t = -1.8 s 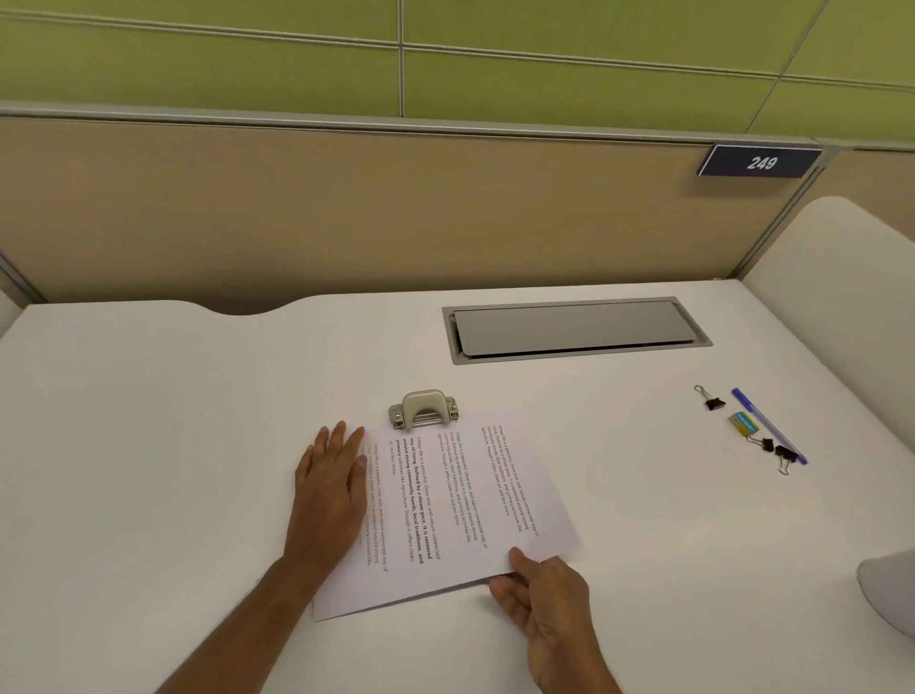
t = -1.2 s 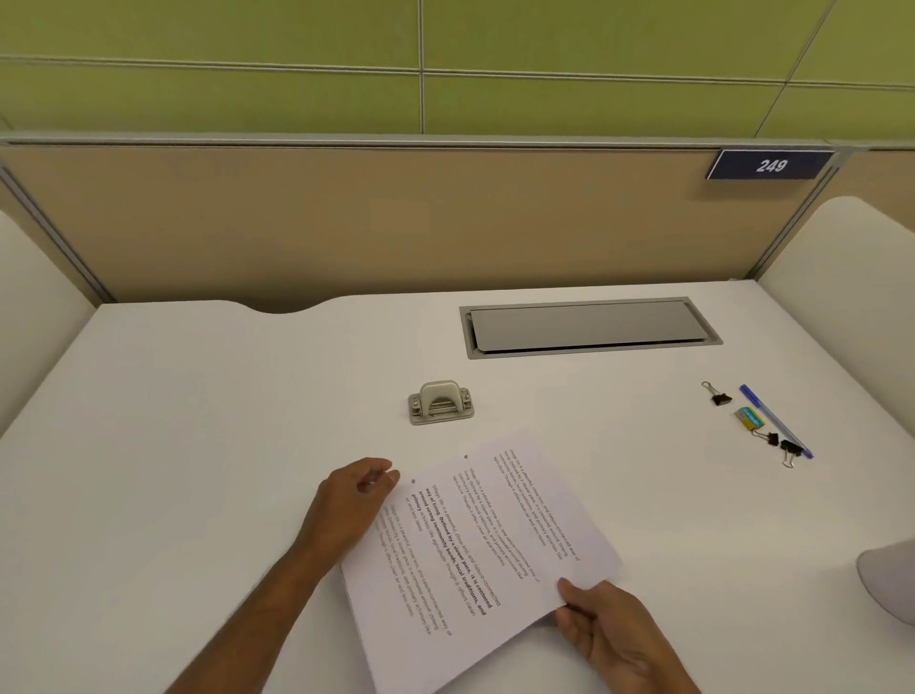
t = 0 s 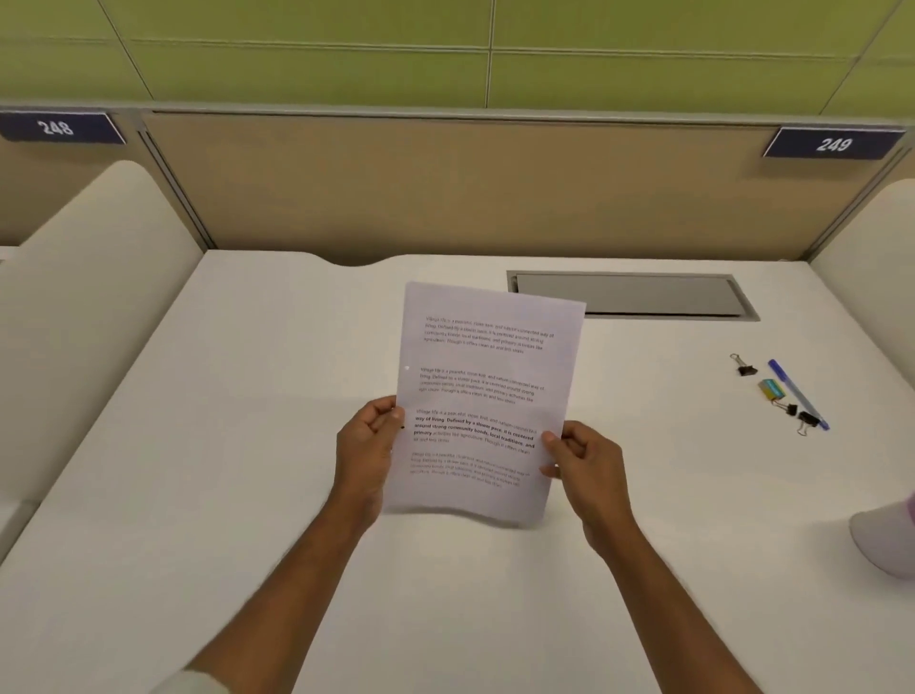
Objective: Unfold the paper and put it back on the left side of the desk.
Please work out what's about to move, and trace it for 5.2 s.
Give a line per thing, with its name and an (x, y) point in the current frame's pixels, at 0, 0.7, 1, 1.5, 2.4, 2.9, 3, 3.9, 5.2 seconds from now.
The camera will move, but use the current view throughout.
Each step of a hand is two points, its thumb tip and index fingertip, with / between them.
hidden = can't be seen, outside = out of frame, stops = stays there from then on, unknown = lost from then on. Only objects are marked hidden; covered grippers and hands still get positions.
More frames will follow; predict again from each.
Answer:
printed white paper sheets: (483, 403) (488, 418) (498, 431) (509, 435) (516, 427) (510, 437) (508, 445) (498, 437) (495, 422)
left hand: (400, 414)/(405, 404) (406, 430)/(420, 408) (417, 443)/(434, 419) (419, 447)/(415, 416) (442, 451)/(416, 406) (432, 443)/(442, 423) (436, 444)/(444, 420) (424, 434)/(433, 420) (424, 418)/(427, 398)
right hand: (549, 435)/(539, 435) (560, 459)/(547, 453) (567, 473)/(555, 461) (577, 474)/(565, 463) (583, 468)/(570, 449) (580, 477)/(567, 458) (575, 478)/(563, 458) (577, 463)/(557, 449) (576, 435)/(563, 419)

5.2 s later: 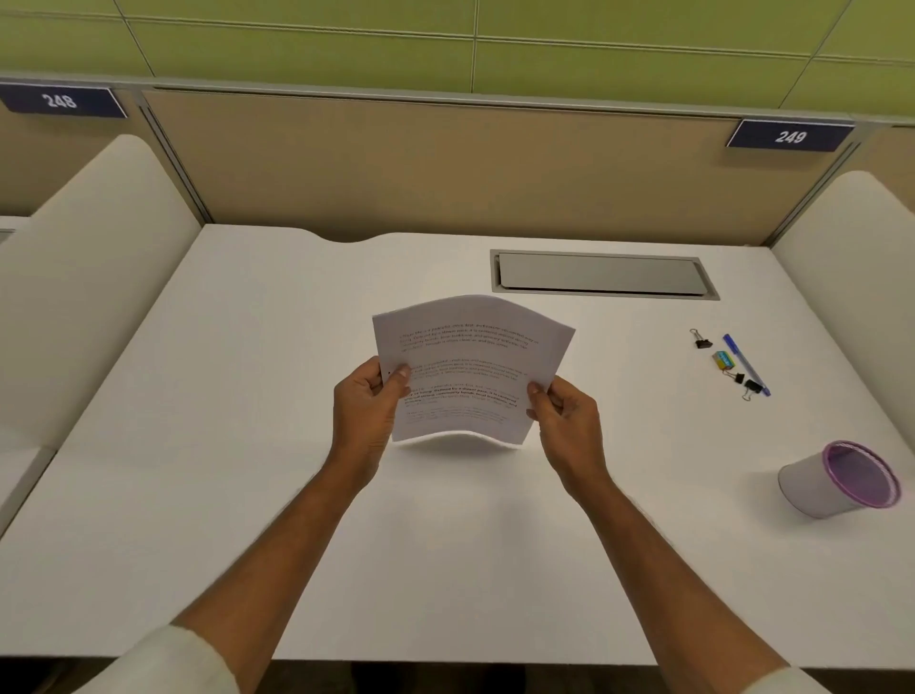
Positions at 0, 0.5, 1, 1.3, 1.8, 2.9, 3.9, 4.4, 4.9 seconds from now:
printed white paper sheets: (466, 371) (478, 361) (476, 330) (467, 306) (468, 328) (450, 322) (330, 350) (244, 369) (239, 379)
left hand: (404, 366)/(408, 348) (416, 359)/(421, 342) (408, 354)/(415, 343) (401, 340)/(405, 327) (398, 352)/(404, 338) (381, 357)/(386, 346) (263, 373)/(261, 369) (169, 382)/(163, 373) (171, 397)/(164, 388)
right hand: (535, 384)/(523, 369) (543, 382)/(530, 365) (546, 360)/(534, 344) (525, 376)/(515, 372) (520, 387)/(510, 385) (509, 374)/(497, 370) (386, 374)/(384, 378) (286, 389)/(286, 397) (283, 393)/(284, 397)

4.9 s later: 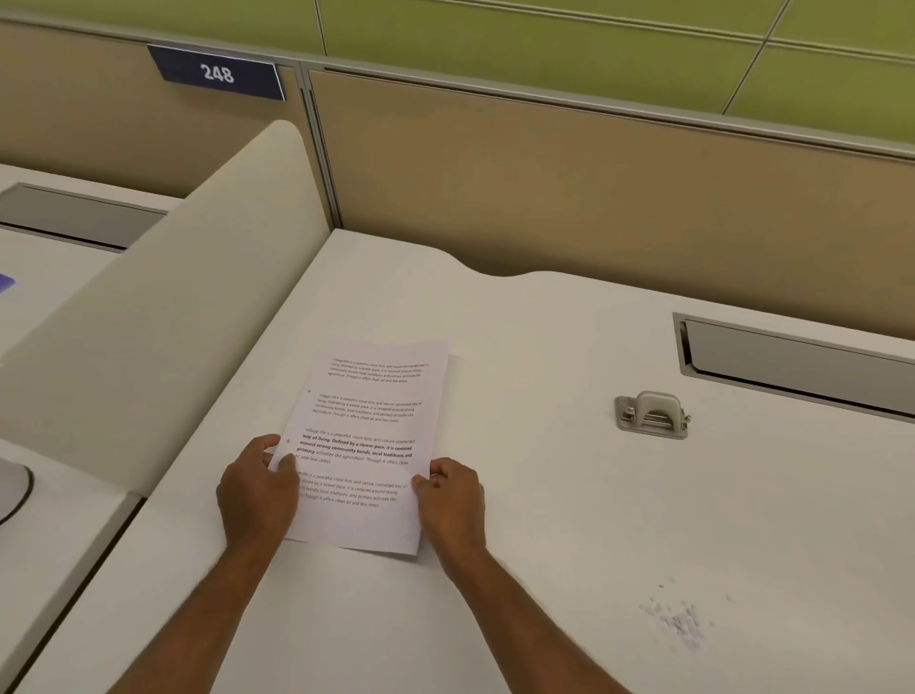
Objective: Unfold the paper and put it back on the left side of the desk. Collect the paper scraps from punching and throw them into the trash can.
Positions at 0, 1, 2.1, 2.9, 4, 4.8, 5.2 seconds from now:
left hand: (285, 459)/(277, 442) (274, 470)/(263, 445) (428, 500)/(423, 471) (609, 627)/(598, 565) (610, 627)/(610, 568) stops
right hand: (421, 481)/(426, 493) (403, 476)/(421, 446) (560, 558)/(573, 532) (769, 658)/(771, 602) (679, 611)/(730, 546) (677, 667)/(735, 586) (645, 593)/(703, 547)

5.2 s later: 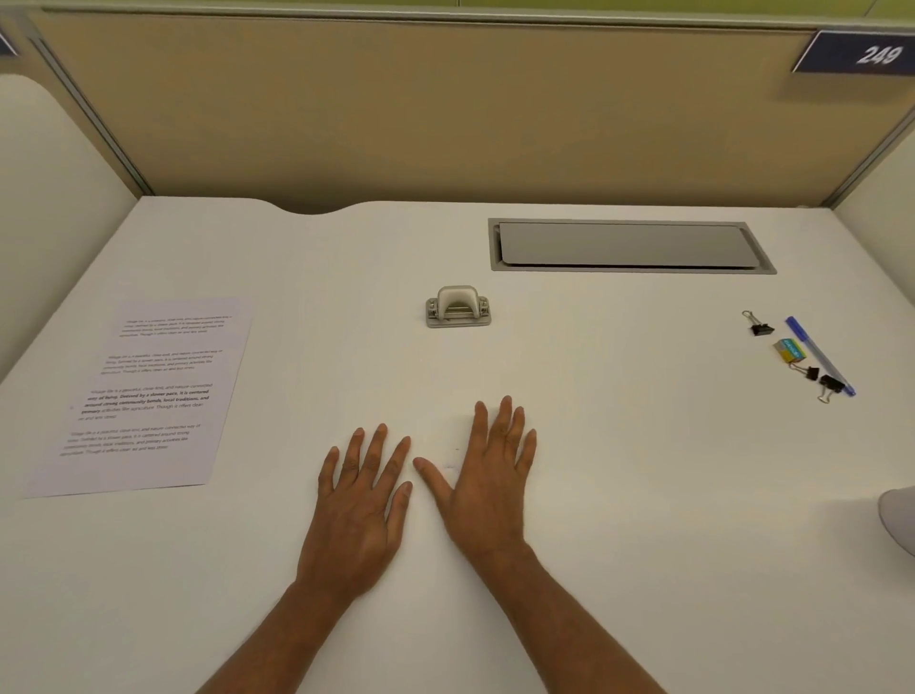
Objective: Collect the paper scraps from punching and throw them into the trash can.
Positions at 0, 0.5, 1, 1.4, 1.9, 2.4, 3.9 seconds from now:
right hand: (425, 452)/(486, 405) (539, 491)/(567, 458) (498, 444)/(509, 410) (457, 432)/(510, 382) (454, 435)/(496, 382) (480, 460)/(483, 431) (474, 494)/(458, 471)

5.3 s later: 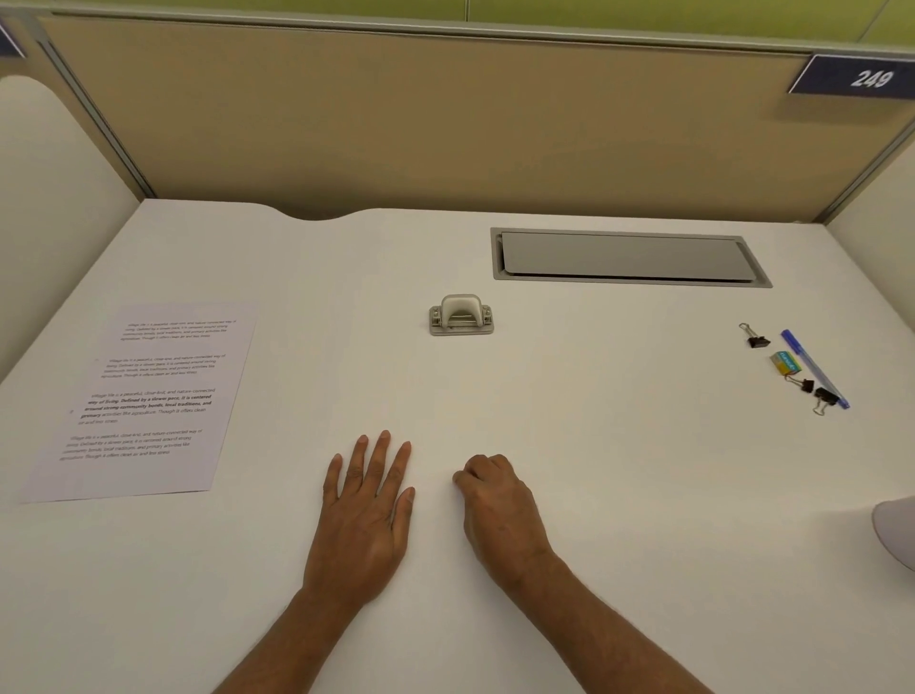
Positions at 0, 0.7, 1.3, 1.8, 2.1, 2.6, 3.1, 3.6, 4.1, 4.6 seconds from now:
small pile of paper scraps: hidden (495, 468) (567, 478) (913, 490) outside outside outside outside outside hidden
left hand: (402, 493)/(400, 445) (400, 493)/(400, 446) (456, 462)/(455, 417) (584, 465)/(564, 414) (638, 470)/(601, 426) (646, 480)/(610, 443) (648, 486)/(611, 446) (646, 485)/(610, 445) (646, 484)/(616, 444) (616, 504)/(595, 457)
right hand: (489, 513)/(469, 501) (494, 473)/(497, 459) (577, 502)/(557, 460) outside/(856, 466) outside outside outside outside outside (768, 487)/(774, 470)

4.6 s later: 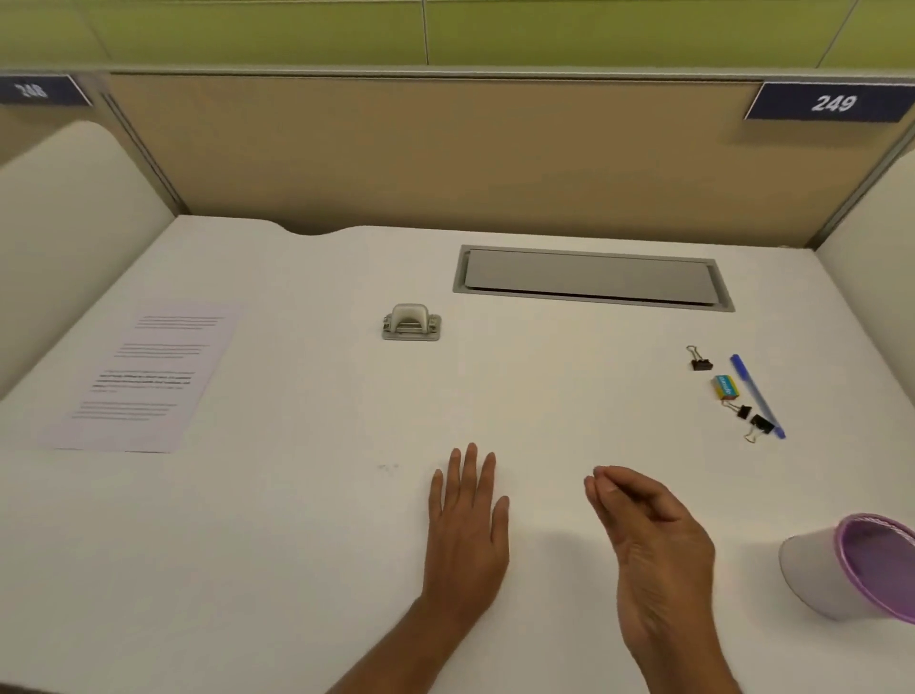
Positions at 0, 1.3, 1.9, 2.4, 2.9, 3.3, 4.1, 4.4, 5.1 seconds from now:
few tiny paper scraps: (387, 468) (387, 468) (376, 459) hidden hidden hidden (423, 483) (444, 502) (437, 495)
left hand: (498, 501)/(490, 457) (329, 506)/(327, 461) (328, 506)/(328, 461) (328, 506)/(328, 461) (325, 503)/(328, 462) (326, 506)/(327, 462) (326, 506)/(327, 461) (347, 491)/(348, 464) (362, 469)/(365, 473)
right hand: (601, 491)/(609, 475) (396, 485)/(389, 466) (376, 477)/(369, 465) (387, 485)/(371, 477) (374, 478)/(370, 477) (388, 463)/(379, 457) (411, 472)/(424, 465) (453, 466)/(437, 469) (438, 455)/(428, 447)

